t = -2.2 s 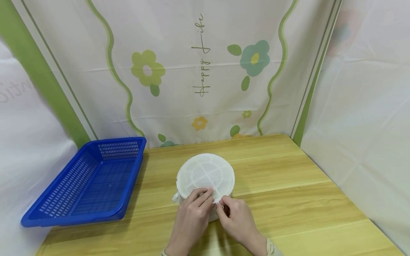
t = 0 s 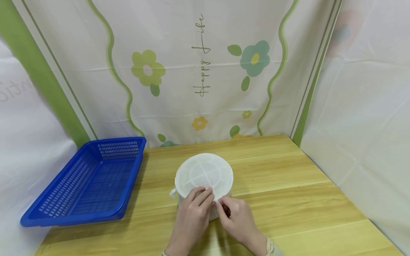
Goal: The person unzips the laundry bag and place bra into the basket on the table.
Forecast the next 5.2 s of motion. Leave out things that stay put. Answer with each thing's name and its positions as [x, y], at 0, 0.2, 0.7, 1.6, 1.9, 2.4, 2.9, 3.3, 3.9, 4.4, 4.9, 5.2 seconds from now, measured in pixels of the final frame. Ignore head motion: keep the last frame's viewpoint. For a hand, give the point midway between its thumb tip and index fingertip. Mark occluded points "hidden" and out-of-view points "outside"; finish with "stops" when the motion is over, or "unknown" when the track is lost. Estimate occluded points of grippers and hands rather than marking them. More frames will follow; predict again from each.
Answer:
right hand: [217, 209] [217, 210] [217, 209] [217, 208] [218, 207] [219, 206] [224, 205] [218, 206] [216, 208] [218, 207] [221, 206] [225, 204]

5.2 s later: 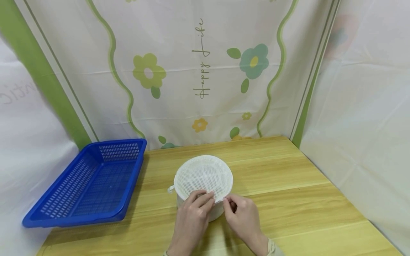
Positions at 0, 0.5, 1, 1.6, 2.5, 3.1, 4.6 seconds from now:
right hand: [225, 206] [218, 209] [217, 209] [219, 207] [222, 206] [216, 210] [221, 207]

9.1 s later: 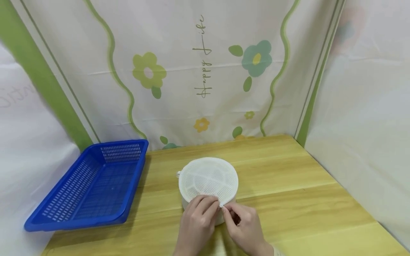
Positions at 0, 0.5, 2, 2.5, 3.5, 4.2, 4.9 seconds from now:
right hand: [222, 213] [227, 214] [228, 217] [226, 218] [227, 216] [231, 214] [227, 217]

